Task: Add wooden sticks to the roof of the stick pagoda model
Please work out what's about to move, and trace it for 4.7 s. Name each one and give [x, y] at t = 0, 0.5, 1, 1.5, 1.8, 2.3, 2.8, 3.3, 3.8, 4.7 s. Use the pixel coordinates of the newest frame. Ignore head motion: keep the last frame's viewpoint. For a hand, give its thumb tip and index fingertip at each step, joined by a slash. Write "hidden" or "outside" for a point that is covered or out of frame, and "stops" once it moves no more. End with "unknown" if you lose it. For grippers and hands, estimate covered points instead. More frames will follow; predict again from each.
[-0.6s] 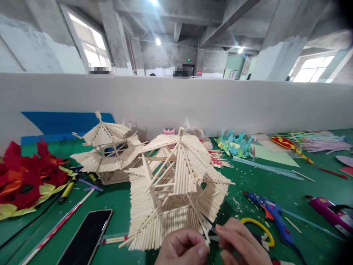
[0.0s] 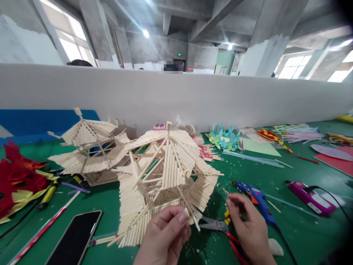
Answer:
short wooden stick piece: [186, 212] [187, 217] [182, 250] [180, 245] [179, 243] [183, 241] [184, 250] [186, 261] [187, 235] [190, 189]
left hand: [188, 216]/[182, 215] [188, 218]/[184, 219] [181, 251]/[183, 264] [172, 247]/[177, 249] [178, 245]/[179, 254] [182, 241]/[181, 249] [170, 247]/[175, 252] [188, 258]/outside unknown
right hand: [229, 204]/[228, 199] [246, 219]/[245, 213] [213, 243]/[207, 240] [187, 238]/[186, 229] [197, 231]/[194, 230] [232, 199]/[232, 196] [229, 197]/[230, 195] [227, 197]/[227, 200] [221, 195]/[216, 190] [194, 194]/[192, 193]

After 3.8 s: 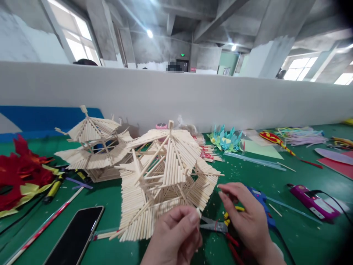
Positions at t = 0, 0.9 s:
short wooden stick piece: [187, 232] [191, 188]
right hand: [221, 195]/[217, 190] [195, 193]/[193, 191]

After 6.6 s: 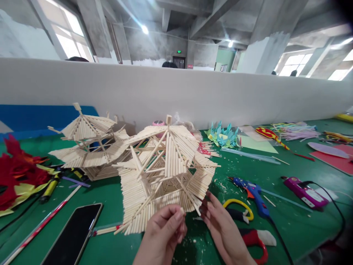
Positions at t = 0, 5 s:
short wooden stick piece: [182, 211] [181, 190]
blue hot glue gun: [253, 191] [253, 176]
left hand: [185, 213]/[183, 216] [184, 192]/[180, 191]
right hand: [210, 202]/[207, 190] [245, 187]/[248, 188]

